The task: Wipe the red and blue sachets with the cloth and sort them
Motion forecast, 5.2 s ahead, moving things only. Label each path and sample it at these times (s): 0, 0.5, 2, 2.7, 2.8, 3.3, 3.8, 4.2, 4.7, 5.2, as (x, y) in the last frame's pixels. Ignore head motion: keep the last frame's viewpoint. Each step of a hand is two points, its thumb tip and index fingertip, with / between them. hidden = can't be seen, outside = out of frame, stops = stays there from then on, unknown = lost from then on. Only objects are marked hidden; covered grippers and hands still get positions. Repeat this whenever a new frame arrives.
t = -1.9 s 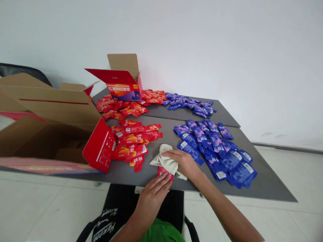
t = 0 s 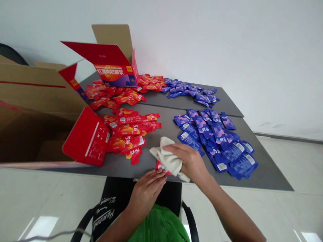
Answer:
off-white cloth: (169, 158) (168, 154) (167, 144) (167, 160) (167, 160) (169, 161) (170, 146) (166, 147) (166, 154) (164, 164)
red sachet: (163, 165) (164, 164) (164, 160) (159, 167) (159, 166) (159, 165) (164, 159) (164, 160) (163, 164) (164, 142)
right hand: (171, 156)/(162, 148) (171, 154)/(161, 145) (172, 145)/(163, 137) (170, 161)/(165, 152) (170, 161)/(165, 152) (170, 165)/(166, 155) (173, 149)/(166, 140) (170, 150)/(161, 142) (169, 155)/(160, 147) (169, 165)/(159, 156)

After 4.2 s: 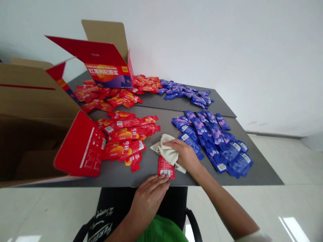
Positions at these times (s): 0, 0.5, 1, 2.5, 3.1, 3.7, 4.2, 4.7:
off-white cloth: (168, 151) (168, 158) (167, 169) (167, 146) (166, 146) (198, 183) (197, 183) (202, 185)
red sachet: (167, 165) (166, 169) (166, 146) (167, 164) (167, 164) (169, 164) (164, 164) (169, 159)
left hand: (167, 188)/(172, 185) (167, 187)/(172, 184) (167, 187)/(171, 187) (167, 187)/(172, 185) (168, 187)/(172, 186) (171, 155)/(166, 143) (173, 153)/(169, 150) (166, 174)/(175, 172)
right hand: (171, 154)/(163, 146) (171, 159)/(162, 152) (171, 169)/(161, 161) (170, 148)/(162, 140) (171, 149)/(162, 141) (200, 179)/(198, 168) (198, 181)/(197, 170) (202, 183)/(201, 172)

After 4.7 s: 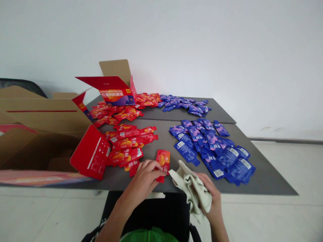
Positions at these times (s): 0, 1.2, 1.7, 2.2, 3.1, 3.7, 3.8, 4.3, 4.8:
off-white cloth: (192, 188) (179, 143) (187, 161) (187, 162) (176, 176) (169, 169) (171, 161) (170, 167) (165, 178)
red sachet: (162, 164) (162, 146) (164, 144) (165, 145) (164, 172) (163, 178) (166, 174) (165, 177) (168, 160)
left hand: (160, 178)/(167, 176) (166, 171)/(169, 167) (168, 158)/(167, 149) (163, 156)/(164, 159) (166, 194)/(172, 189) (164, 192)/(171, 188) (164, 192)/(171, 187) (162, 193)/(170, 187) (164, 194)/(171, 187)
right hand: (193, 186)/(191, 176) (181, 138)/(180, 131) (189, 157)/(192, 149) (189, 158)/(191, 150) (180, 175)/(173, 164) (172, 172)/(163, 165) (175, 162)/(166, 155) (173, 169)/(164, 161) (170, 179)/(160, 171)

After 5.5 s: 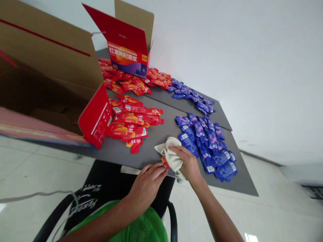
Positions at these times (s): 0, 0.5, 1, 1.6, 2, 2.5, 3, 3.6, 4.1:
off-white cloth: (172, 154) (170, 158) (168, 164) (166, 164) (178, 143) (172, 156) (172, 161) (189, 154) (199, 182)
red sachet: (166, 161) (171, 154) (175, 147) (175, 147) (171, 155) (164, 161) (178, 145) (172, 154) (176, 149)
left hand: (161, 176)/(169, 171) (161, 176)/(169, 172) (162, 177)/(169, 173) (162, 177)/(168, 174) (161, 176)/(169, 171) (162, 176)/(169, 173) (162, 176)/(168, 174) (172, 172)/(171, 170) (177, 160)/(175, 152)
right hand: (174, 157)/(168, 148) (172, 161)/(166, 152) (172, 165)/(167, 156) (172, 164)/(167, 154) (182, 145)/(176, 136) (173, 160)/(168, 151) (175, 161)/(170, 151) (191, 154)/(192, 144) (202, 179)/(202, 171)

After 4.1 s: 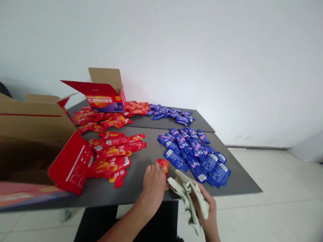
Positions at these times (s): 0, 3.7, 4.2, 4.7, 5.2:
off-white cloth: (190, 198) hidden hidden hidden (190, 209)
red sachet: (163, 168) hidden hidden (119, 144) (119, 144)
blue sachet: hidden (158, 113) (161, 118) (162, 157) (152, 174)
left hand: (166, 180)/(162, 171) (166, 113)/(163, 110) (165, 119)/(161, 118) (159, 156)/(159, 165) (149, 181)/(147, 178)

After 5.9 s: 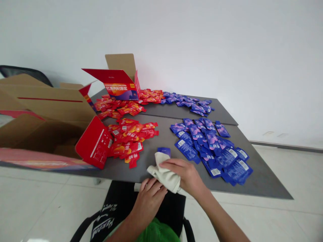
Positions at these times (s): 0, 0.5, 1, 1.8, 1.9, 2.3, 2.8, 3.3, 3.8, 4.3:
off-white cloth: (165, 174) (168, 147) (162, 152) (166, 151) (162, 167) (166, 148) (162, 150) (162, 163) (159, 173) (165, 155)
blue sachet: (164, 153) (163, 162) (163, 165) (163, 164) (165, 150) (163, 161) (163, 164) (158, 168) (163, 153) (162, 165)
left hand: (166, 190)/(171, 185) (160, 187)/(170, 183) stops
right hand: (169, 172)/(162, 165) (169, 150)/(162, 142) (167, 153)/(158, 147) (168, 153)/(160, 145) (166, 165)/(157, 157) (169, 149)/(161, 142) (167, 151)/(159, 145) (166, 165)/(157, 158) (165, 172)/(156, 164) (169, 156)/(161, 147)

